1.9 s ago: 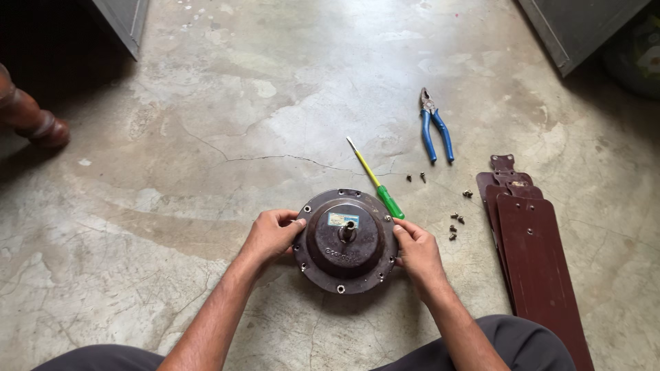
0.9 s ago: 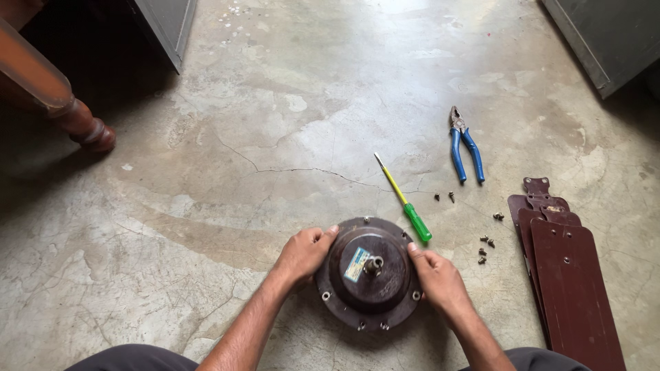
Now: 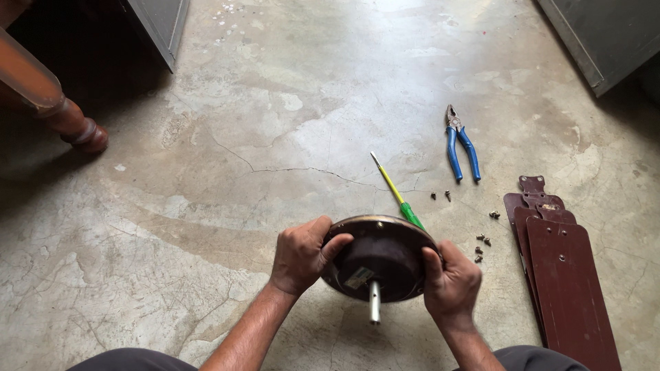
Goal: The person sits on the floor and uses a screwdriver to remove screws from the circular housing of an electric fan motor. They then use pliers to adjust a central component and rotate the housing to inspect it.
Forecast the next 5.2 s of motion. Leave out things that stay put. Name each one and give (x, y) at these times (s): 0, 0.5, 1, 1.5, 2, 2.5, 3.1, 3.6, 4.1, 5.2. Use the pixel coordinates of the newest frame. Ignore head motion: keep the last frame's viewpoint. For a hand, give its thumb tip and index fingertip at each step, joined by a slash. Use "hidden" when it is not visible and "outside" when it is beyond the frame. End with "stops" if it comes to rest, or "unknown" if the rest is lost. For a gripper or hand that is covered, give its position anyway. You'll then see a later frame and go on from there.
round dark brown fan motor housing: (378, 260) (388, 264) (373, 276) (366, 280) (363, 281) (363, 279) (366, 281) (365, 281) (349, 292) (349, 291)
left hand: (349, 238)/(328, 245) (359, 246)/(332, 249) (348, 227)/(337, 250) (342, 231)/(327, 258) (340, 234)/(327, 258) (339, 233)/(323, 256) (345, 235)/(341, 228) (342, 233)/(341, 229) (343, 238)/(334, 227) (339, 241)/(333, 234)
right hand: (428, 251)/(435, 271) (439, 259)/(442, 272) (417, 241)/(422, 270) (404, 246)/(411, 276) (402, 249)/(409, 280) (401, 248)/(410, 280) (406, 252)/(410, 249) (407, 254)/(411, 249) (397, 261)/(398, 263) (425, 238)/(436, 228)

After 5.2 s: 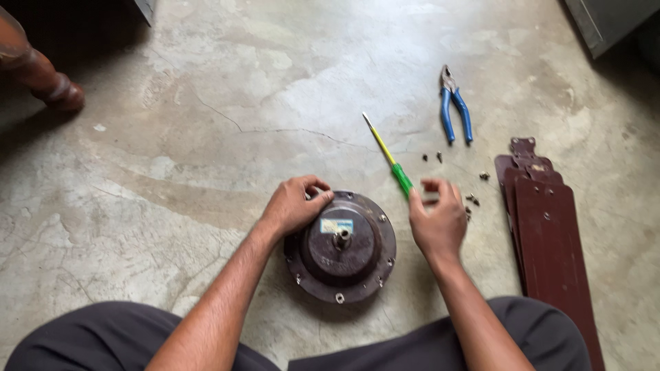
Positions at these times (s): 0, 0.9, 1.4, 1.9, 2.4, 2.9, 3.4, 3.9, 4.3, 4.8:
round dark brown fan motor housing: (340, 246) (351, 250) (344, 289) (330, 290) (341, 253) (336, 248) stops
screwdriver with green handle and yellow shaft: (391, 160) (501, 264) (497, 290) (439, 239) (426, 208) (428, 199) (422, 200) stops
left hand: (330, 196)/(324, 190) (340, 243)/(336, 222) (395, 309)/(399, 265) (425, 264)/(408, 261) (350, 268)/(345, 201) (353, 274)/(335, 207) (375, 274)/(344, 198) (376, 247)/(342, 200) (354, 226)/(341, 200) (354, 225)/(343, 195)
right hand: (413, 191)/(424, 182) (584, 283)/(570, 257) (618, 332)/(594, 280) (526, 235)/(460, 199) (513, 169)/(467, 206) (529, 164)/(476, 208) (503, 164)/(458, 202) (498, 168)/(455, 202) stops

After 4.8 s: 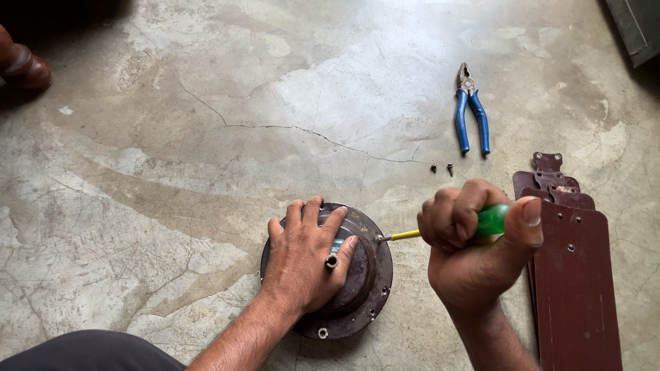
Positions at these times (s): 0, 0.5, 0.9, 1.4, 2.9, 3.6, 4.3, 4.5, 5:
screwdriver with green handle and yellow shaft: (430, 232) (436, 228) (432, 227) (432, 226) (406, 222) (427, 225) (433, 229) (431, 229) (419, 234)
right hand: (540, 206)/(471, 241) (559, 219)/(481, 232) (549, 219)/(474, 230) (545, 215)/(471, 223) (445, 189)/(426, 197) (523, 188)/(468, 221) (536, 197)/(479, 236) (531, 197)/(475, 236) (508, 210)/(456, 245)

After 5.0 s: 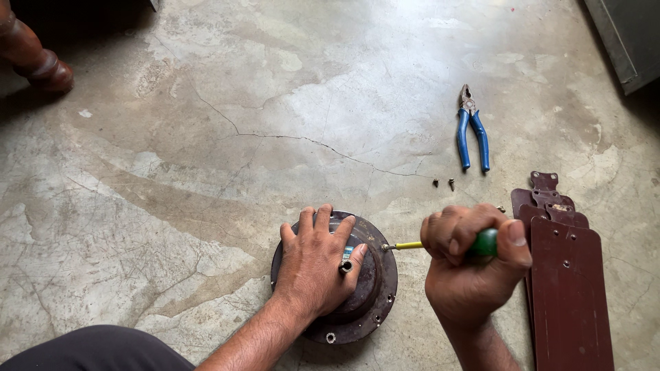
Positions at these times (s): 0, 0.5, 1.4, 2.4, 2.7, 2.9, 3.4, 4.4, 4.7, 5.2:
screwdriver with green handle and yellow shaft: (429, 244) (428, 238) (424, 232) (413, 252) (456, 234) (451, 230) (446, 233) (421, 242) (418, 242) (426, 243)
right hand: (515, 224)/(464, 256) (502, 205)/(467, 241) (473, 191)/(451, 204) (469, 222)/(440, 259) (566, 199)/(511, 224) (545, 199)/(500, 217) (532, 200)/(492, 217) (478, 205)/(468, 236) (448, 216)/(447, 219) (496, 229)/(464, 226)

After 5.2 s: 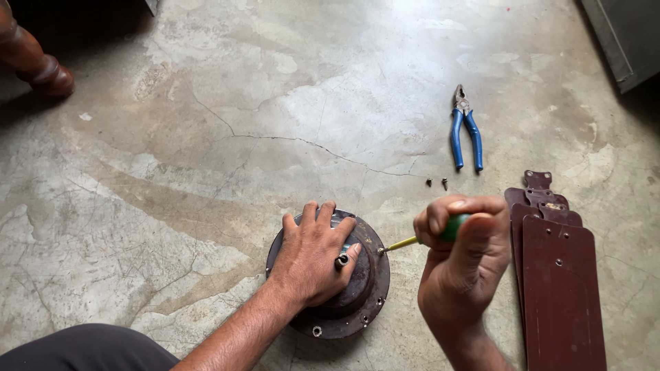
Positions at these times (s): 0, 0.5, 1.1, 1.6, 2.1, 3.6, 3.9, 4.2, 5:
right hand: (482, 226)/(453, 223) (495, 210)/(465, 221) (486, 208)/(430, 232) (480, 196)/(461, 208) (490, 231)/(433, 234) (462, 210)/(466, 208) (440, 211)/(468, 205) (458, 212)/(460, 206) (425, 214)/(447, 196)

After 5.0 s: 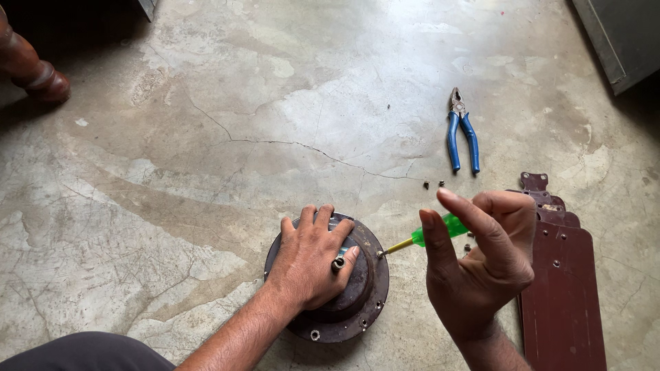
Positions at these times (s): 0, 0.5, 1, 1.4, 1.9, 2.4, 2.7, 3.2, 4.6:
right hand: (421, 217)/(443, 199) (432, 223)/(467, 218) (445, 216)/(468, 220) (434, 222)/(459, 220) (448, 216)/(455, 215) (431, 219)/(451, 214) (445, 219)/(452, 208) (447, 229)/(453, 204) (440, 224)/(456, 218)

